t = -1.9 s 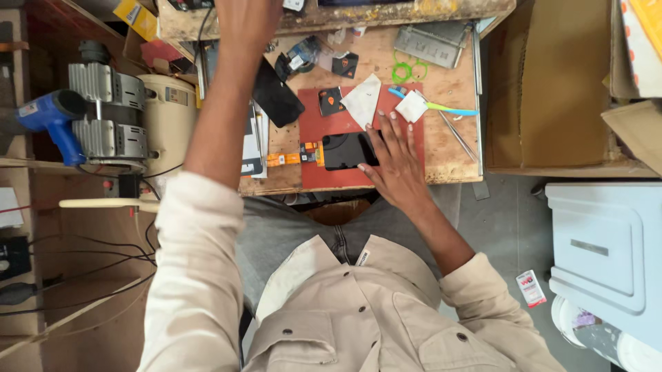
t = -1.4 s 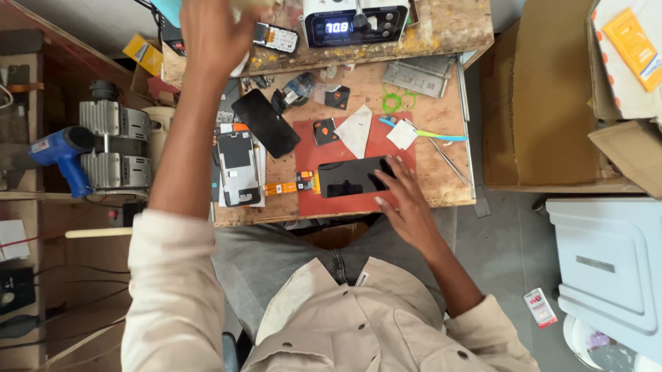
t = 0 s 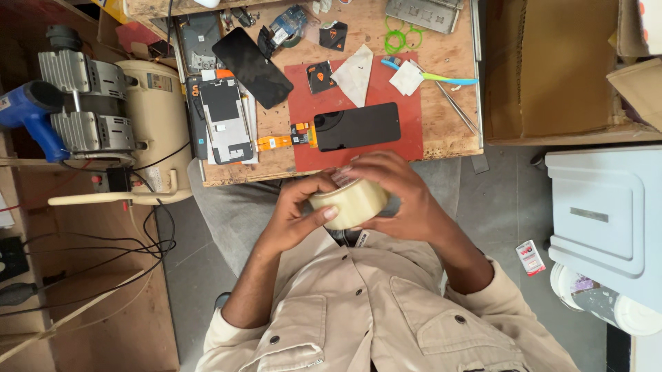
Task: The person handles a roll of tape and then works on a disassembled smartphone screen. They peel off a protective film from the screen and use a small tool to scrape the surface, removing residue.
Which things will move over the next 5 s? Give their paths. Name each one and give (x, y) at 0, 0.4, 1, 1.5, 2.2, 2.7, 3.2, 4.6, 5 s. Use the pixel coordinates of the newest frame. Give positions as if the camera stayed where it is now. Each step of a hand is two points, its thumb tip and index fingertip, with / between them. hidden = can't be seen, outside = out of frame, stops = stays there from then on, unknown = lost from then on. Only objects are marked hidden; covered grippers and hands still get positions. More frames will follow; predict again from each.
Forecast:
roll of clear packing tape: (350, 202) (354, 201) (349, 212) (355, 208) (359, 210) (362, 210) (361, 210) (368, 201) (379, 180)
left hand: (339, 210)/(335, 202) (337, 217)/(338, 202) (321, 227)/(330, 216) (340, 225)/(337, 211) (334, 226)/(345, 211) (344, 224)/(352, 206) (346, 227)/(346, 213) (331, 194)/(336, 182) (341, 190)/(343, 175)
right hand: (358, 224)/(352, 173) (368, 219)/(365, 177) (367, 228)/(364, 178) (362, 236)/(359, 194) (379, 227)/(378, 182) (374, 236)/(375, 189) (369, 238)/(373, 198) (372, 230)/(379, 197) (368, 209)/(378, 187)

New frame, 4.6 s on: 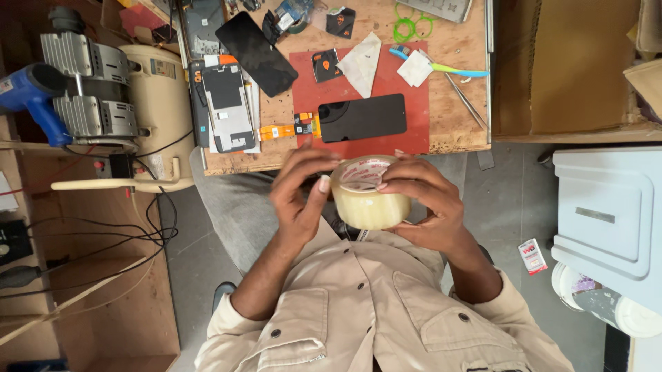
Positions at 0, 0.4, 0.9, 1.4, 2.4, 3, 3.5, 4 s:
roll of clear packing tape: (370, 192) (382, 171) (387, 166) (384, 166) (377, 169) (381, 164) (379, 170) (383, 170)
left hand: (332, 184)/(337, 173) (343, 180)/(345, 165) (346, 174)/(346, 163) (351, 177)/(348, 169) (349, 159)/(343, 160) (356, 152)/(354, 143) (351, 154)/(347, 158) (361, 156)/(352, 156)
right hand: (374, 222)/(382, 188) (370, 200)/(381, 178) (369, 195)/(375, 175) (367, 195)/(381, 166) (362, 191)/(383, 158) (365, 183)/(387, 150) stops

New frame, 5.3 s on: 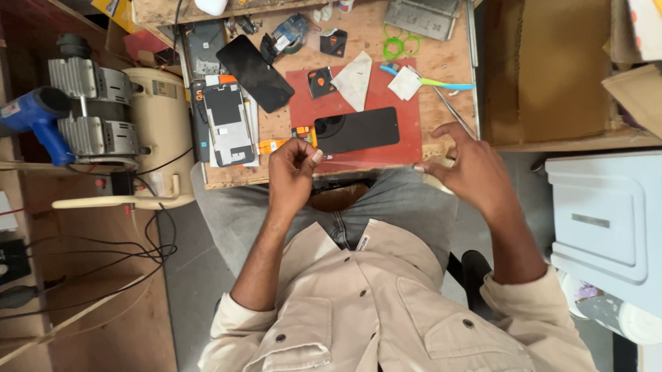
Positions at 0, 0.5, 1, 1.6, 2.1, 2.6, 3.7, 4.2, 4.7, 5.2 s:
roll of clear packing tape: (443, 167) (449, 117) (491, 166) (626, 319) outside outside outside outside outside hidden
strip of clear tape: (367, 163) (374, 123) (337, 198) hidden hidden (179, 194) (316, 143) (315, 138) (309, 129) (333, 127)
left hand: (318, 149)/(313, 155) (328, 117)/(321, 121) (255, 184)/(246, 186) (203, 208)/(191, 212) (178, 205)/(165, 209) (201, 149)/(180, 152) (308, 122)/(295, 100) (281, 114)/(265, 115) (270, 103)/(255, 107) (289, 117)/(281, 118)
right hand: (419, 173)/(434, 141) (423, 120)/(437, 107) (463, 181)/(460, 158) (478, 194)/(483, 181) (451, 185)/(457, 178) outside (325, 144)/(313, 94) (348, 151)/(339, 124) (359, 158)/(356, 153) (376, 125)/(377, 117)

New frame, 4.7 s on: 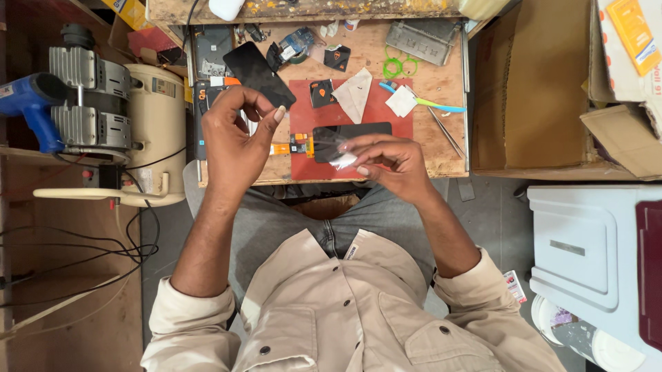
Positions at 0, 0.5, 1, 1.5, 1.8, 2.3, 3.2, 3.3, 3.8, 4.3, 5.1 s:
strip of clear tape: (316, 138) (338, 139) (361, 148) (356, 141) stops
left hand: (281, 111)/(266, 114) (298, 126)/(290, 126) (326, 142)/(323, 143) (321, 137)/(318, 139) (320, 137)/(315, 136) stops
right hand: (361, 171)/(359, 165) (378, 141)/(379, 134) (397, 142)/(399, 139) (389, 133)/(393, 129) (387, 134)/(391, 131) (386, 135)/(391, 130) (388, 133)/(393, 129) (388, 133)/(393, 129) (388, 133)/(393, 130) (387, 135)/(393, 131) (336, 173)/(339, 147)

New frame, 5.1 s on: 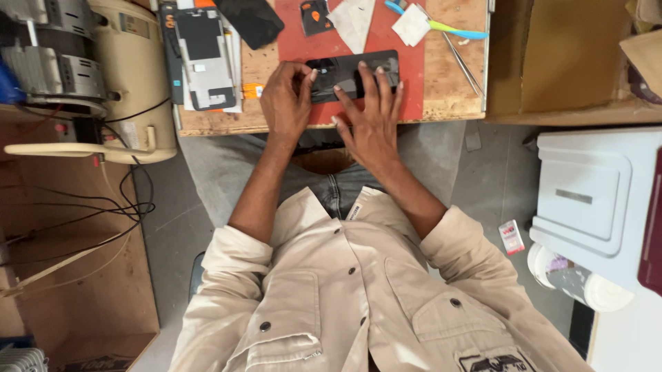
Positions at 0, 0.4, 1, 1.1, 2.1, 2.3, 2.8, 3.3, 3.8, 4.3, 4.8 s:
strip of clear tape: (352, 80) (353, 82) (352, 90) (350, 89) (357, 79) (358, 79) (363, 61) (362, 69) stops
black phone screen with orange flex cable: (352, 76) (352, 76) (352, 76) (352, 76) (355, 78) (357, 80) (364, 64) (361, 65) (358, 69) stops
left hand: (314, 71)/(306, 73) (314, 73)/(306, 74) (313, 79)/(305, 81) (312, 79)/(304, 81) (308, 80)/(305, 77) (314, 79)/(309, 79) (322, 62)/(315, 61) (321, 68)/(313, 67) stops
right hand: (334, 119)/(338, 88) (322, 126)/(321, 93) (325, 125)/(331, 94) (344, 119)/(352, 90) (405, 65)/(405, 59) (407, 71)/(405, 65) (396, 58)/(409, 49) (398, 71)/(414, 47) (354, 109)/(356, 72) (363, 104)/(373, 67) (350, 111)/(356, 75)

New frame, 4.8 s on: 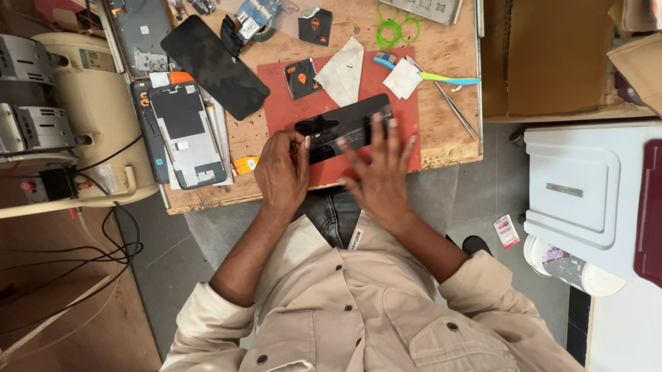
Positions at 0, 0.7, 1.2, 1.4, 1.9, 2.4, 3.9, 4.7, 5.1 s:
right hand: (340, 174)/(342, 138) (375, 145)/(383, 109) (359, 158)/(364, 120) (372, 141)/(378, 105) (369, 144)/(374, 108) (347, 165)/(347, 127) (330, 166)/(326, 125) (329, 158)/(325, 115) (319, 174)/(313, 130)

